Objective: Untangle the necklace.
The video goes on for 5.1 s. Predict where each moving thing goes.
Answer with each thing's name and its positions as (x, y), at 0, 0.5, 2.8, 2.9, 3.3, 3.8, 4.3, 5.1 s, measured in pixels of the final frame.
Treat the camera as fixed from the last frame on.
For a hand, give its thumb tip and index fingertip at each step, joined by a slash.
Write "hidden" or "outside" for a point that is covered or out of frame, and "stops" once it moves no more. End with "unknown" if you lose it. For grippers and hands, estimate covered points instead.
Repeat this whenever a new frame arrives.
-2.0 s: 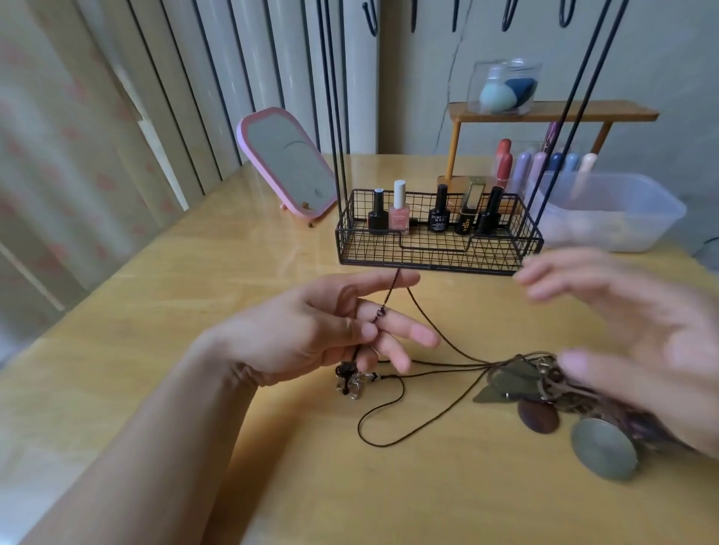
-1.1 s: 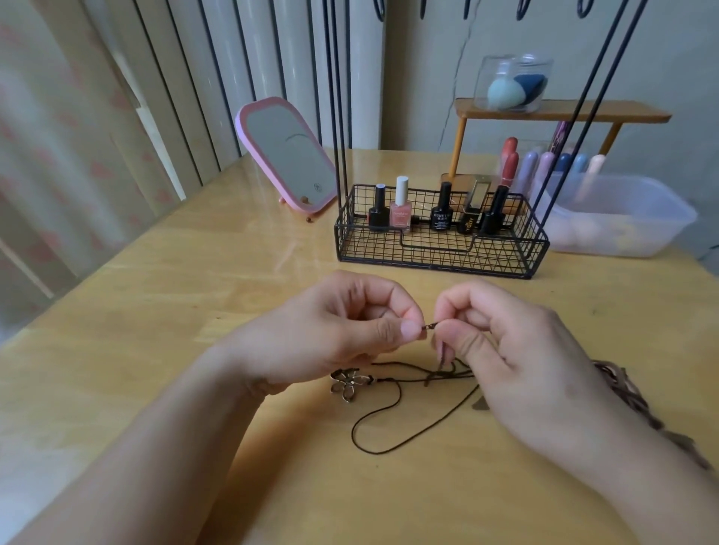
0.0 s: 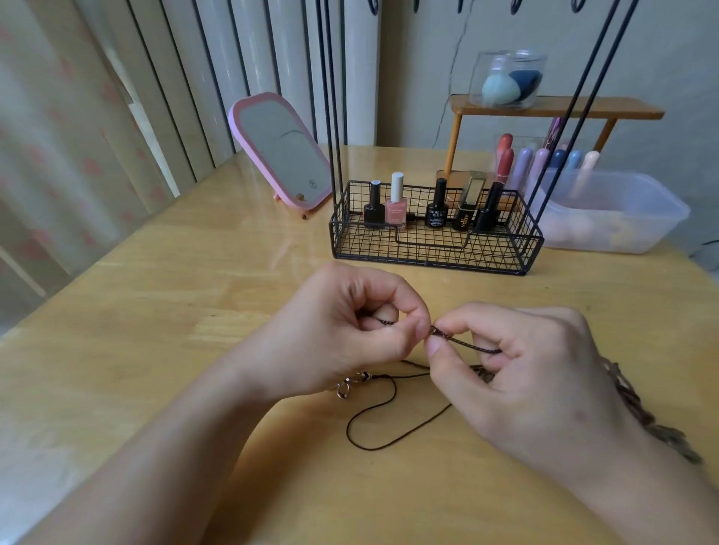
dark cord necklace with guitar pendant: (435, 331) (431, 333) (437, 323) (423, 319) (314, 273) (322, 270) (356, 343) (399, 355)
left hand: (424, 329)/(420, 348) (422, 331)/(422, 350) (342, 261)/(345, 277) (310, 221)/(317, 234) (214, 139)/(217, 152) (143, 193)/(148, 178) (291, 222)/(306, 218) (423, 291)/(430, 283)
right hand: (428, 346)/(435, 356) (431, 344)/(453, 372) unknown

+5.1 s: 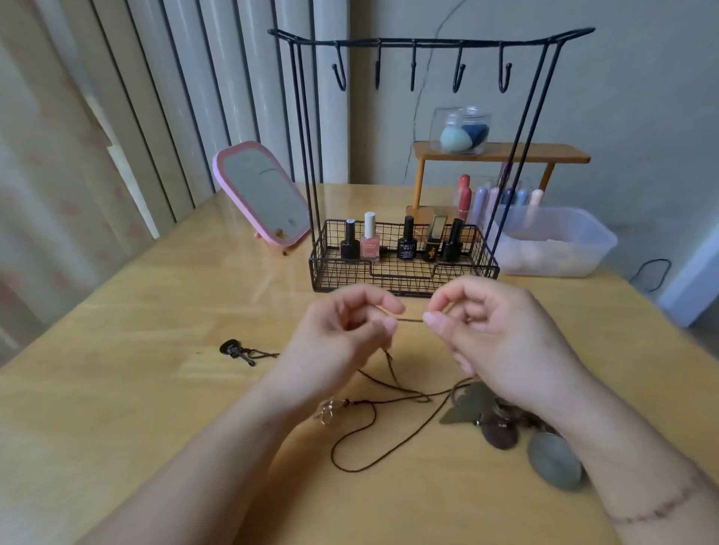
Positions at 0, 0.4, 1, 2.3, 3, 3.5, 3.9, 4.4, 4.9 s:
left hand: (395, 320)/(400, 313) (394, 321)/(404, 306) (399, 320)/(404, 275) (399, 324)/(404, 339) (407, 324)/(406, 339) (413, 331)/(417, 338) (413, 334)/(413, 343) (405, 349)/(409, 357) (403, 350)/(407, 364)
right hand: (424, 312)/(428, 315) (505, 281)/(487, 271) (415, 334)/(397, 330) (415, 334)/(405, 296) (421, 333)/(409, 278) (426, 322)/(418, 304) (422, 336)/(414, 317) (418, 351)/(424, 336) (416, 355)/(409, 338)

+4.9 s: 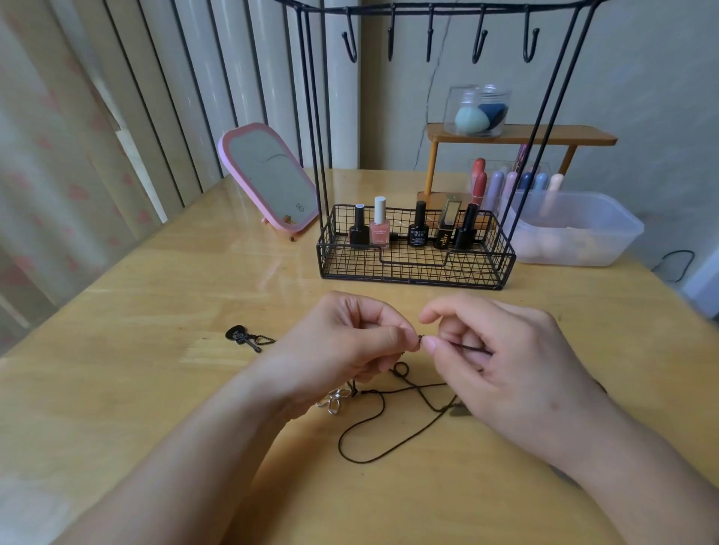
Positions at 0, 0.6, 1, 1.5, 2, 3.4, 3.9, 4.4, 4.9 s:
dark cord necklace with guitar pendant: (400, 370) (399, 371) (400, 371) (403, 373) (403, 378) (409, 384) (401, 377) (406, 385) (397, 375)
left hand: (414, 339)/(418, 354) (412, 339)/(407, 352) (406, 329)/(419, 324) (416, 332)/(427, 288) (401, 332)/(425, 283) (402, 353)/(460, 278) (390, 349)/(441, 273) (401, 350)/(454, 279) (399, 332)/(426, 275)
right hand: (428, 344)/(421, 327) (430, 339)/(419, 354) (449, 327)/(431, 328) (440, 337)/(424, 348) (440, 343)/(422, 352) (437, 352)/(427, 362) (433, 350)/(418, 361) (435, 350)/(417, 355) (439, 344)/(423, 349)

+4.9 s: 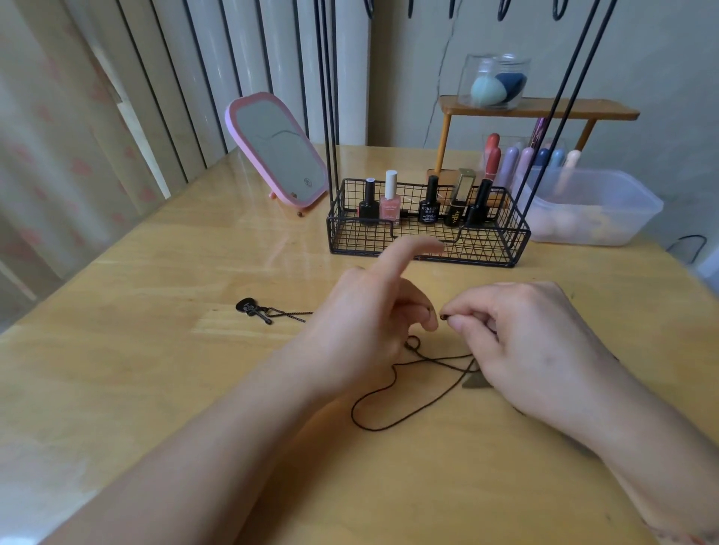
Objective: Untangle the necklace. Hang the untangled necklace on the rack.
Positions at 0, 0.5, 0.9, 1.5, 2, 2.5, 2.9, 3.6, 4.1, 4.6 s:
dark cord necklace with guitar pendant: (412, 345) (416, 342) (416, 346) (417, 349) (419, 340) (426, 252) (465, 252) (477, 278) stops
tangled bunch of cord necklaces with pendants: (479, 381) (479, 381) (479, 381) (479, 381) (479, 381) (479, 381) (479, 381) (572, 380) (563, 374) (526, 372)
left hand: (413, 305)/(443, 247) (421, 305)/(441, 267) (395, 320)/(451, 270) (408, 325)/(456, 273) (449, 298)/(452, 265) (384, 279)/(385, 291) (361, 293)/(364, 293) (458, 420)/(454, 359) (359, 327)/(362, 325) (238, 323)/(269, 317)
right hand: (454, 317)/(437, 322) (456, 315)/(438, 323) (447, 322)/(429, 329) (448, 314)/(435, 319) (447, 276)/(451, 320) (597, 125)/(601, 142) (616, 195)/(602, 211) (571, 387)/(527, 346) (591, 333)/(595, 347) (604, 366)/(561, 348)

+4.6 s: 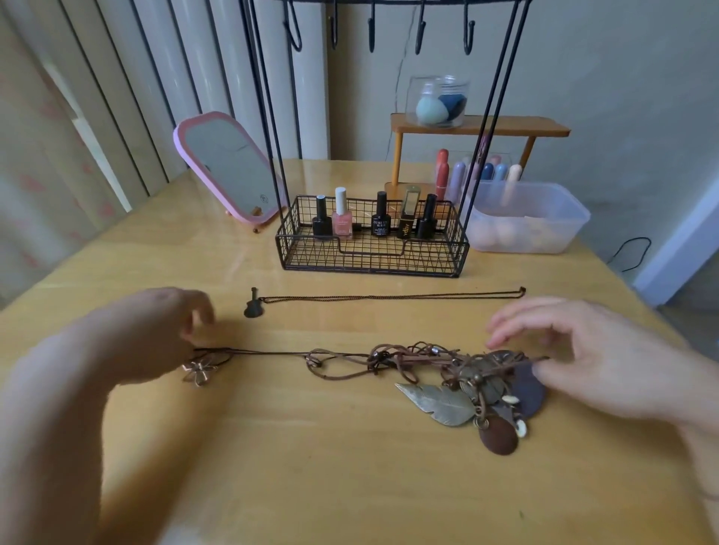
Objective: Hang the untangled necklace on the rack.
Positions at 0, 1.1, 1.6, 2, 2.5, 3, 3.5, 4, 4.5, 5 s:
tangled bunch of cord necklaces with pendants: (455, 380) (423, 369) (414, 356) (407, 362) (388, 359) (404, 371) (408, 380) (413, 379) (428, 375) (432, 371)
left hand: (182, 344)/(214, 336) (382, 324)/(389, 338) (371, 305)/(376, 312) (377, 324)/(380, 324) (367, 324)/(361, 299) (375, 338)/(393, 299) (381, 360)/(401, 310) (363, 319)/(369, 303) (385, 367)/(376, 359) (392, 359)/(381, 364)
right hand: (524, 370)/(482, 356) (415, 328)/(422, 333) (389, 354)/(399, 328) (396, 358)/(409, 355) (400, 351)/(408, 362) (406, 342)/(418, 341) (404, 346)/(396, 339) (419, 355)/(422, 365) (440, 327)/(426, 311) (448, 319)/(444, 305)

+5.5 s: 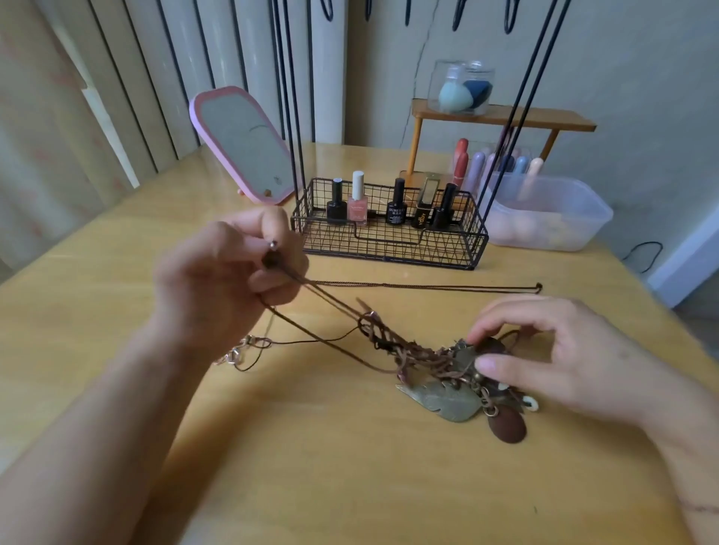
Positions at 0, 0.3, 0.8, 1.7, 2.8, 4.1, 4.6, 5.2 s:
tangled bunch of cord necklaces with pendants: (433, 366) (431, 383) (441, 386) (426, 376) (434, 387) (416, 380) (425, 386) (398, 386)
left hand: (264, 250)/(263, 260) (300, 252)/(285, 265) (373, 374)/(392, 369) (395, 348)/(419, 335) (432, 375)/(424, 361) (405, 325)/(400, 343) (424, 340)/(418, 351) (405, 322)/(406, 364)
right hand: (479, 365)/(468, 354) (490, 347)/(492, 348) (532, 333)/(511, 342) (584, 244)/(560, 256) (442, 327)/(447, 356) (411, 358)/(409, 353) (468, 336)/(497, 366) (488, 300)/(473, 319)

